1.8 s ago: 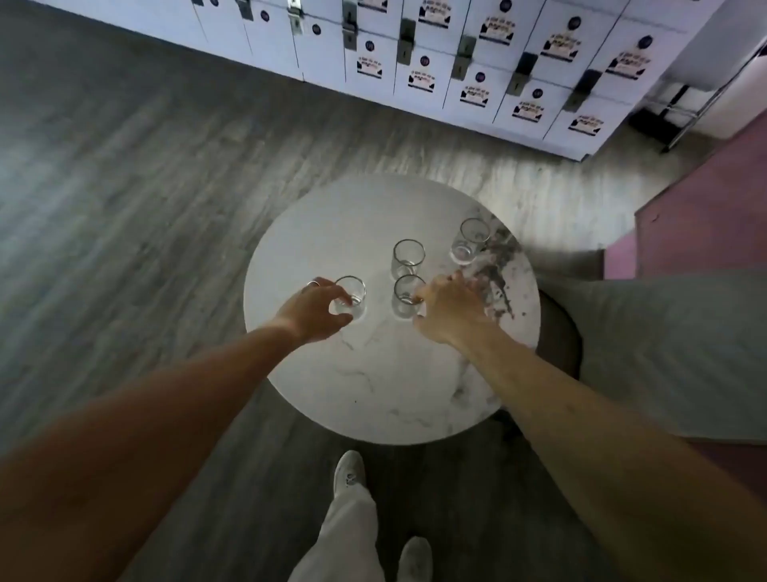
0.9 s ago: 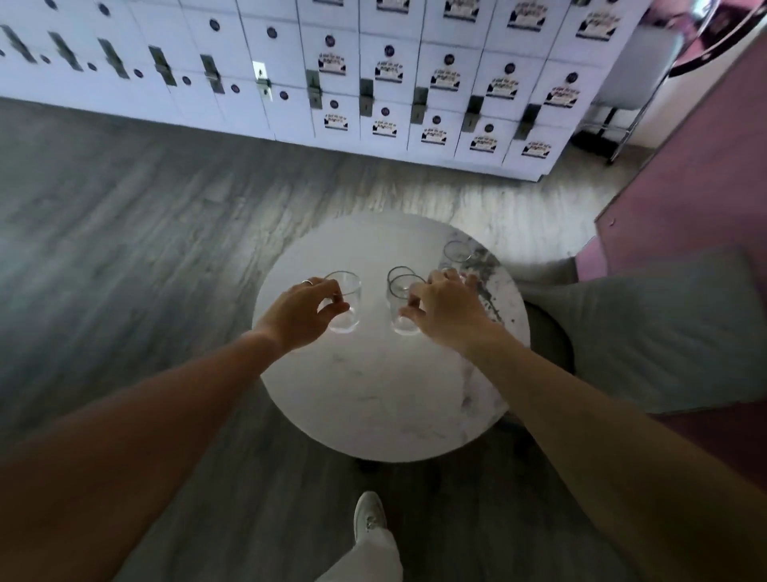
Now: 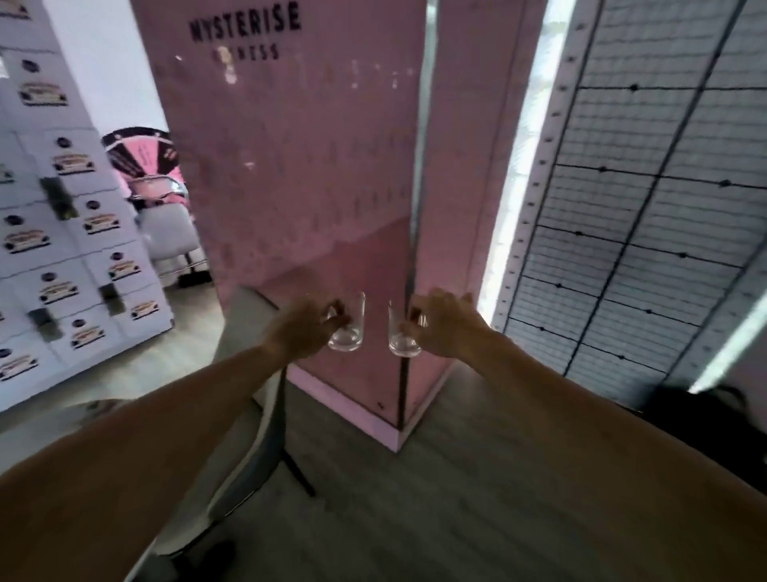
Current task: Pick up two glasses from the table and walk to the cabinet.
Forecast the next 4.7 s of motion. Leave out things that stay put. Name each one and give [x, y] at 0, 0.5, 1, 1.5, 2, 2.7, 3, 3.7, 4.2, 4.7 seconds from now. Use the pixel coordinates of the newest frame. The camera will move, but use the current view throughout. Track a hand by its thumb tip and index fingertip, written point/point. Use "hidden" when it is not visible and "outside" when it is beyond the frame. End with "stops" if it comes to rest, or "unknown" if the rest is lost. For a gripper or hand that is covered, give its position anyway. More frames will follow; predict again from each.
clear drinking glass: [346, 322] [634, 308] outside outside outside outside outside outside outside outside
clear drinking glass: [405, 328] [717, 343] outside outside outside outside outside outside outside outside
left hand: [348, 317]/[342, 318] [648, 309]/[635, 308] outside outside outside outside outside outside outside outside
right hand: [400, 320]/[412, 320] [714, 337]/[733, 345] outside outside outside outside outside outside outside outside

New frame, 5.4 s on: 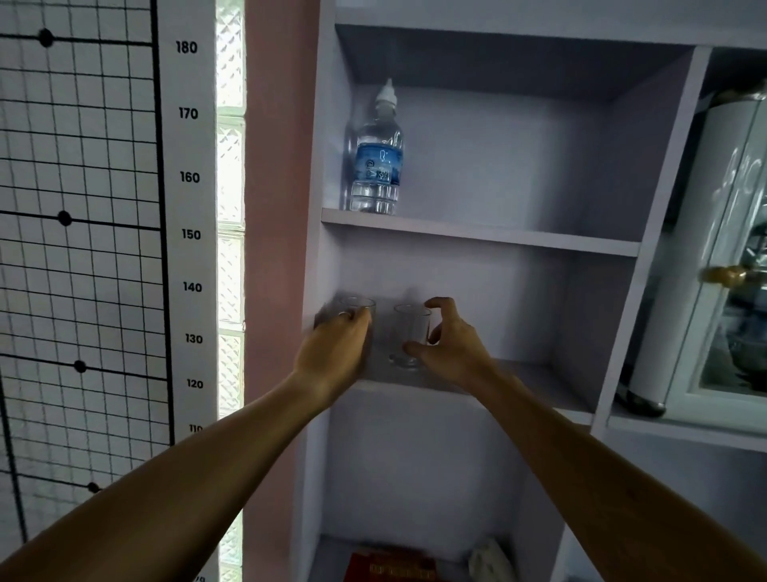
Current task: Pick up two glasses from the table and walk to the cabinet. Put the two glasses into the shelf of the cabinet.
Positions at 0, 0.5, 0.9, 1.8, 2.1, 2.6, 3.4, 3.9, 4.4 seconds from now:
clear drinking glass: [410, 335] [398, 330] [386, 322] [375, 324] [375, 324] hidden hidden hidden hidden
left hand: [360, 332]/[364, 320] [364, 353]/[361, 355] [364, 352]/[361, 353] [145, 420]/[146, 416] outside unknown
right hand: [402, 347]/[424, 305] [409, 346]/[414, 301] [390, 340]/[395, 305] [215, 400]/[223, 385] outside unknown

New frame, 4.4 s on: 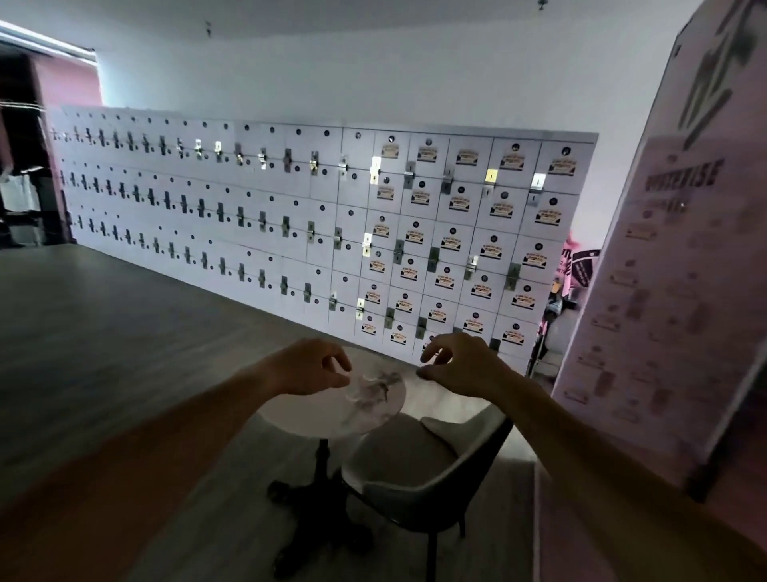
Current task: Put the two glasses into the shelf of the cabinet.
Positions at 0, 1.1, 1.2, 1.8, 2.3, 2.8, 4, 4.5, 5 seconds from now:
clear drinking glass: hidden [338, 366] [338, 366] [338, 366] [338, 364] [345, 327] [557, 442] hidden hidden
clear drinking glass: hidden [355, 385] [355, 385] [355, 385] [355, 384] [366, 336] [610, 503] hidden hidden
left hand: [348, 381]/[350, 373] [343, 318]/[343, 317] [341, 323]/[341, 322] [333, 362]/[336, 357] [336, 371]/[335, 371] [346, 332]/[342, 330] [552, 447]/[557, 437] unknown
right hand: [414, 372]/[419, 363] [373, 307]/[376, 306] [369, 314]/[372, 312] [354, 366]/[357, 368] [349, 387]/[354, 388] [360, 337]/[368, 339] [581, 494]/[606, 512] unknown

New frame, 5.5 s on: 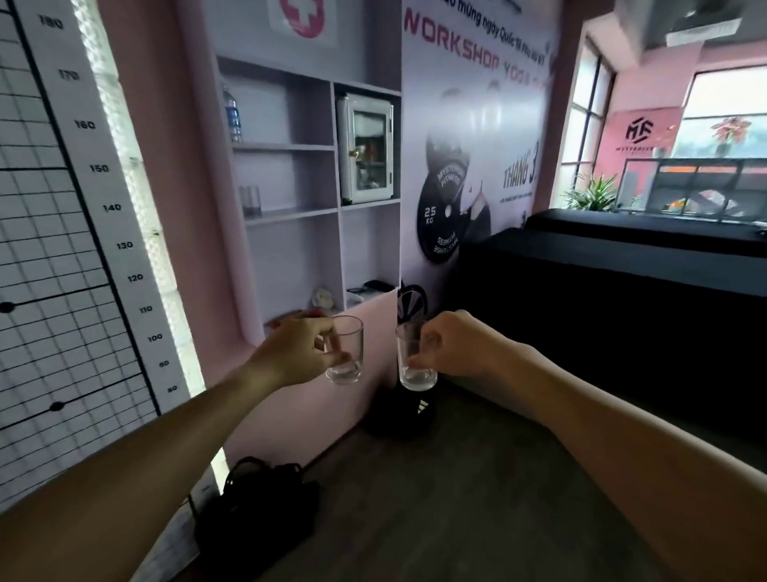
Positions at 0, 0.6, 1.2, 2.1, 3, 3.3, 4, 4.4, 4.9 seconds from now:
clear drinking glass: [344, 349] [369, 280] [348, 247] [262, 200] [253, 199] [251, 198] [248, 202] [248, 202] hidden
clear drinking glass: [417, 356] [421, 277] [384, 248] [279, 197] [264, 200] [261, 200] [257, 202] [257, 202] hidden
left hand: [352, 356]/[339, 349] [374, 281]/[362, 278] [352, 247]/[342, 246] [270, 201]/[265, 200] [260, 199]/[246, 186] [251, 200]/[244, 186] [251, 208]/[249, 205] [226, 244]/[219, 244] [154, 430]/[129, 455]
right hand: [408, 359]/[431, 355] [416, 277]/[422, 277] [375, 250]/[384, 248] [279, 198]/[286, 198] [267, 199]/[266, 187] [264, 199]/[269, 187] [265, 209]/[281, 207] [239, 238]/[243, 237] [180, 362]/[157, 362]

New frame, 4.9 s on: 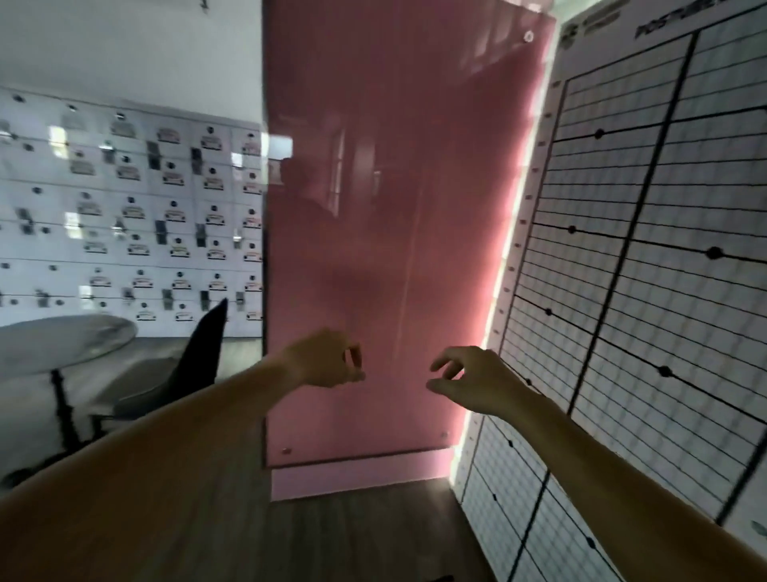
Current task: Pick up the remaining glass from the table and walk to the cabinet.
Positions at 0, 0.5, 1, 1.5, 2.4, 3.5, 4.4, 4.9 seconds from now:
clear drinking glass: hidden hidden hidden hidden [102, 319] [102, 319] [104, 315] [146, 276]
left hand: [365, 375]/[356, 369] [58, 376]/[51, 374] outside outside [13, 276]/[8, 274] [75, 294]/[73, 294] [103, 322]/[104, 319] [145, 283]/[149, 278]
right hand: [427, 385]/[429, 373] [138, 367]/[142, 355] [45, 321]/[47, 313] [59, 293]/[62, 287] [54, 274]/[57, 272] [97, 283]/[99, 284] [100, 311]/[104, 312] [142, 275]/[147, 276]

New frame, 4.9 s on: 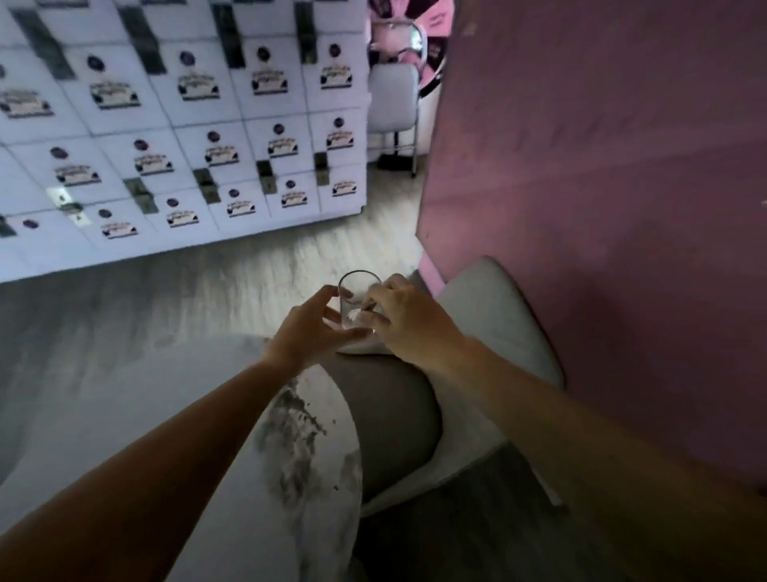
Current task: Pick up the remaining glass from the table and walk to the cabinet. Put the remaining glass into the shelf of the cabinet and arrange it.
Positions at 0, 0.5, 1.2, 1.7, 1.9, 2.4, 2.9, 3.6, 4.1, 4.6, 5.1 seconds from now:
clear drinking glass: [358, 299] outside hidden hidden hidden hidden hidden hidden hidden hidden hidden
left hand: [384, 337]/[367, 301] outside unknown
right hand: [371, 315]/[378, 309] outside unknown

